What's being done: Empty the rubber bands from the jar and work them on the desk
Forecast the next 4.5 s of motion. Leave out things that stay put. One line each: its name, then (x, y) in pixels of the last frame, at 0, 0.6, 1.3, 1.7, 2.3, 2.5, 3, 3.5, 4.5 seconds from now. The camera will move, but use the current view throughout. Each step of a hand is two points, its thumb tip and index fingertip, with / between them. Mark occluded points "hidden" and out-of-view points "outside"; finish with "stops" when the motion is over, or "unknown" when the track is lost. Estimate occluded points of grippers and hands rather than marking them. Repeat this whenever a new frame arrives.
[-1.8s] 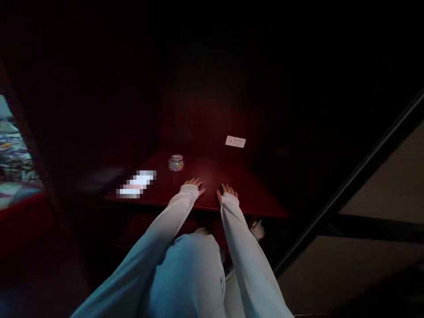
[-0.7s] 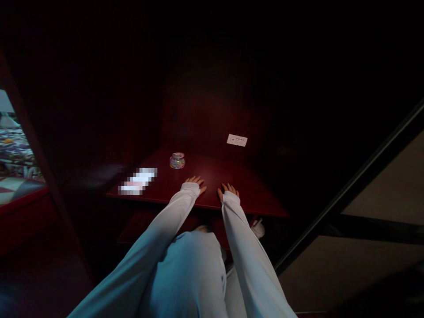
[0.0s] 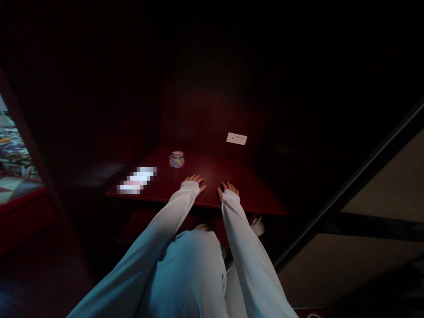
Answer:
left hand: (204, 185)/(202, 179) (204, 185)/(203, 179) (204, 186)/(203, 179) (204, 186)/(202, 179) (204, 185)/(202, 179) (204, 185)/(202, 179) (204, 185)/(202, 179) (204, 185)/(202, 179) (187, 159)/(185, 154)
right hand: (219, 188)/(223, 182) (219, 188)/(223, 182) (219, 188)/(223, 182) (219, 188)/(223, 182) (219, 188)/(223, 182) (219, 188)/(223, 183) (219, 188)/(223, 183) (219, 188)/(223, 183) (213, 180)/(215, 170)

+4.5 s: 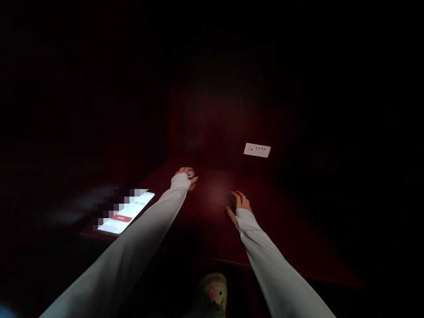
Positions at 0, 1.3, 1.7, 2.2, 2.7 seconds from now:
small clear jar: (190, 178) (232, 190) (235, 190) (233, 189) (229, 189)
round clear jar lid: (189, 172) (194, 186) (188, 184) (184, 184) (184, 184)
left hand: (195, 177)/(193, 171) (197, 188)/(197, 181) (194, 186)/(193, 177) (236, 201)/(239, 182) (228, 190)/(231, 175)
right hand: (228, 207)/(230, 192) (225, 197)/(239, 181) (228, 195)/(244, 182) (226, 196)/(236, 179) unknown

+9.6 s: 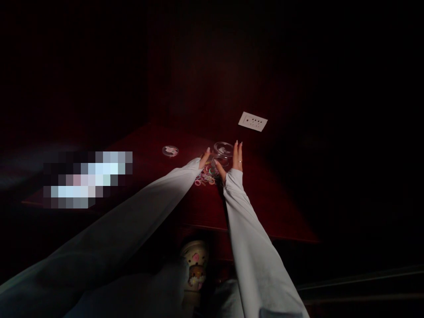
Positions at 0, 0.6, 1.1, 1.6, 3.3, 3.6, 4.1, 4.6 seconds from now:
small clear jar: (223, 155) (230, 151) (237, 160) (232, 152) (224, 154) (224, 151) (217, 166) (209, 175)
round clear jar lid: (170, 151) (170, 151) (186, 148) (211, 144) (210, 151) (203, 141) (203, 164) (195, 173)
right hand: (216, 159)/(237, 139) (231, 156)/(239, 148) (253, 156)/(239, 158) (247, 149)/(232, 151) (220, 157)/(234, 140) (230, 155)/(237, 149) (205, 175)/(228, 155) unknown

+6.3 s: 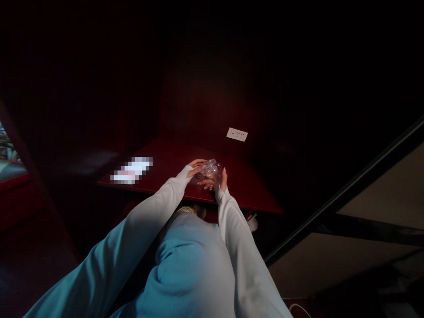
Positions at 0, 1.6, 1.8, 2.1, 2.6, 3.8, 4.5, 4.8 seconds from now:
small clear jar: (211, 171) (206, 172) (198, 170) (179, 156) (176, 162) (164, 141) stops
round clear jar lid: (204, 168) (203, 167) (196, 165) (178, 148) (177, 156) (165, 137) stops
bunch of colorful rubber bands: (206, 182) (206, 182) (206, 182) (206, 182) (206, 182) (206, 182) (209, 170) (209, 171)
left hand: (205, 167)/(205, 162) (205, 170)/(202, 160) (200, 165)/(193, 159) (185, 154)/(178, 146) (183, 168)/(175, 160) (182, 175)/(180, 169) (201, 175)/(198, 174) (200, 166)/(196, 163)

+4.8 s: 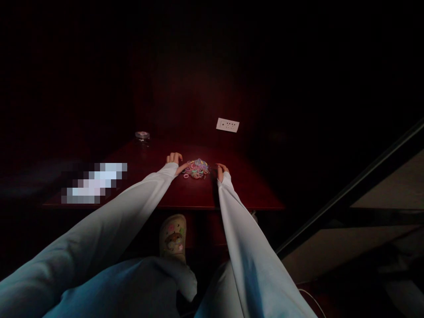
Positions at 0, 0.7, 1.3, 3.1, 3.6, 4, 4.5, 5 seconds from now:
left hand: (187, 165)/(182, 162) (186, 172)/(180, 161) (191, 167)/(187, 159) (190, 172)/(185, 164) (190, 172)/(184, 162) (191, 167)/(187, 159) (195, 166)/(198, 159) (190, 167)/(193, 160)
right hand: (216, 165)/(213, 163) (214, 165)/(212, 162) (212, 163)/(208, 161) (222, 174)/(223, 169) unknown

